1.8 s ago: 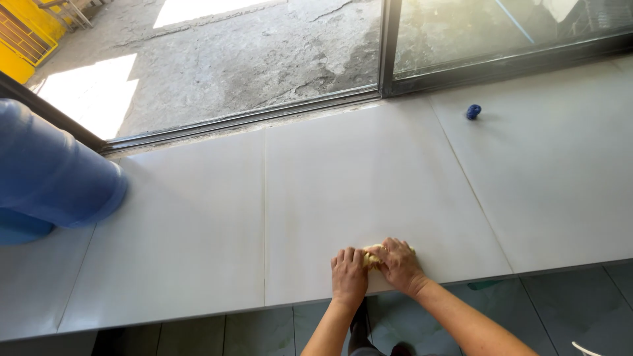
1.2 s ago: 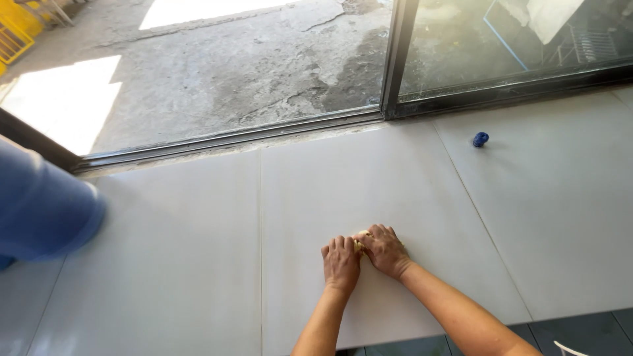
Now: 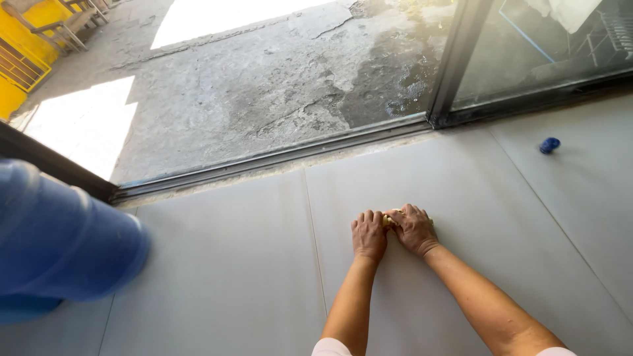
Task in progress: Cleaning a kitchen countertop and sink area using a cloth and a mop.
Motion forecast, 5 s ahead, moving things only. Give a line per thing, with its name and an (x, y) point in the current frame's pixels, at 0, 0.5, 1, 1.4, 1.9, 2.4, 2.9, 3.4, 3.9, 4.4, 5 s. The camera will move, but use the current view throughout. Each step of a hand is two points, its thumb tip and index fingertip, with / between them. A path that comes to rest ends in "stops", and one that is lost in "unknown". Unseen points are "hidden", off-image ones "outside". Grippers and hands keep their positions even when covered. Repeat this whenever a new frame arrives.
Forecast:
yellow cleaning cloth: (391, 220) outside (400, 343) (354, 205) (343, 171) (368, 275) outside (348, 327) (343, 183) (341, 205) outside
left hand: (384, 226)/(380, 218) outside (389, 345)/(381, 333) (347, 211)/(344, 204) (335, 173)/(334, 167) (359, 283)/(354, 273) outside (341, 332)/(330, 319) (335, 186)/(330, 178) (330, 207)/(328, 202) outside
right hand: (393, 223)/(386, 212) outside (394, 346)/(385, 332) (352, 210)/(347, 199) (341, 172)/(340, 163) (365, 279)/(363, 267) outside (323, 328)/(335, 318) (334, 173)/(339, 173) (335, 194)/(341, 196) outside

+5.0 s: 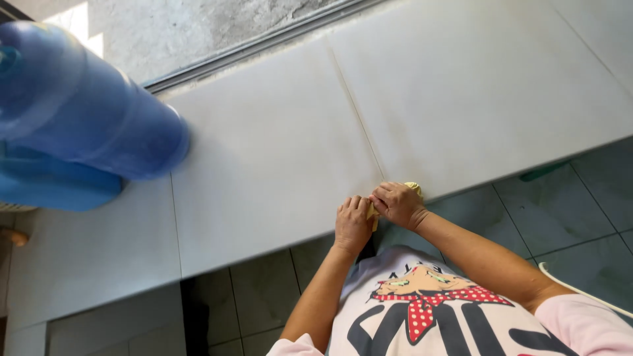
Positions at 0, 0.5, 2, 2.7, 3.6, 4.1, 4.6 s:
yellow cleaning cloth: (385, 202) (360, 191) (311, 140) (301, 226) (277, 79) (284, 103) (287, 214)
left hand: (374, 213)/(368, 200) (353, 210)/(341, 196) (305, 150)/(296, 141) (297, 236)/(289, 225) (268, 78)/(265, 78) (277, 107)/(273, 101) (282, 220)/(276, 211)
right hand: (372, 195)/(377, 194) (341, 194)/(344, 190) (297, 135)/(304, 137) (288, 225)/(291, 222) (266, 70)/(270, 71) (274, 93)/(280, 95) (276, 207)/(282, 209)

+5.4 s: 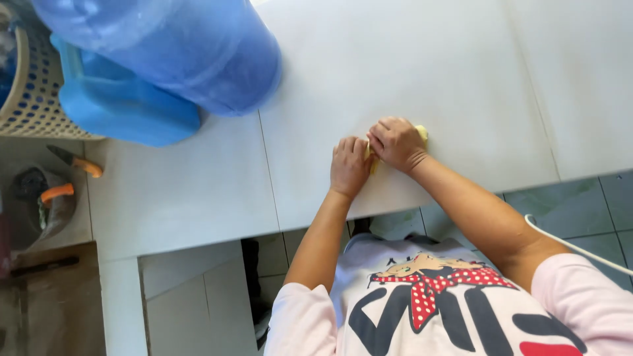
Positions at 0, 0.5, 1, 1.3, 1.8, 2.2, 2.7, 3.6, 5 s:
yellow cleaning cloth: (384, 145) outside outside (386, 103) (380, 230) (347, 193) (357, 55) (308, 197) (297, 175)
left hand: (375, 156)/(367, 147) outside outside (378, 109)/(369, 102) (374, 229)/(366, 219) (342, 201)/(335, 193) (347, 57)/(341, 54) (298, 201)/(293, 196) (286, 173)/(281, 169)
right hand: (370, 136)/(376, 137) outside outside (377, 90)/(382, 93) (372, 217)/(377, 217) (334, 183)/(341, 184) (347, 40)/(353, 43) (298, 186)/(305, 187) (287, 158)/(293, 159)

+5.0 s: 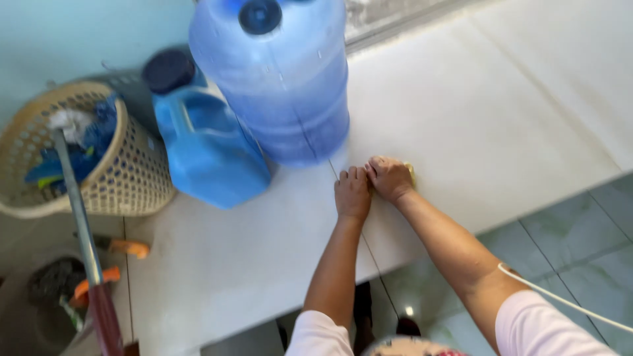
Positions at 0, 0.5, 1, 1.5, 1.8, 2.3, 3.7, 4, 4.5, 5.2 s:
yellow cleaning cloth: (381, 179) (366, 289) (326, 204) (318, 199) (321, 278) (266, 280) (188, 263) (185, 341) outside outside
left hand: (368, 179)/(364, 176) (357, 291)/(350, 283) (321, 214)/(313, 206) (312, 206)/(306, 198) (313, 281)/(307, 271) (262, 285)/(249, 278) (190, 261)/(180, 254) (181, 351)/(167, 347) outside outside
right hand: (368, 164)/(373, 165) (352, 274)/(358, 274) (317, 197)/(321, 197) (309, 189)/(317, 192) (310, 264)/(316, 266) (248, 268)/(255, 267) (177, 248)/(181, 248) (162, 343)/(169, 341) outside outside

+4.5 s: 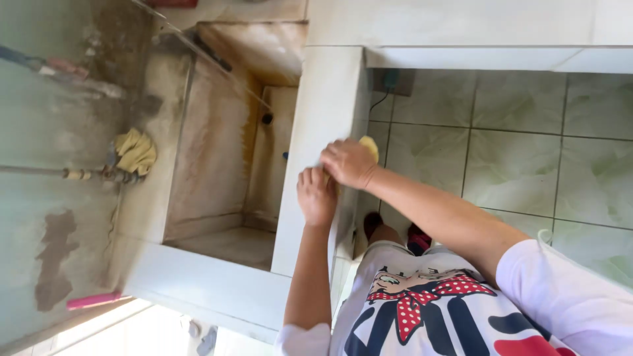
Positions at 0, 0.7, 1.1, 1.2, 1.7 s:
yellow cleaning cloth: (348, 162) (345, 48) (340, 152) (340, 169) (330, 288)
left hand: (333, 175)/(324, 171) (330, 56)/(325, 45) (329, 153)/(321, 143) (327, 174)/(319, 166) (314, 291)/(307, 287)
right hand: (325, 163)/(328, 160) (331, 32)/(336, 36) (326, 140)/(329, 142) (325, 163)/(329, 165) (314, 279)/(316, 277)

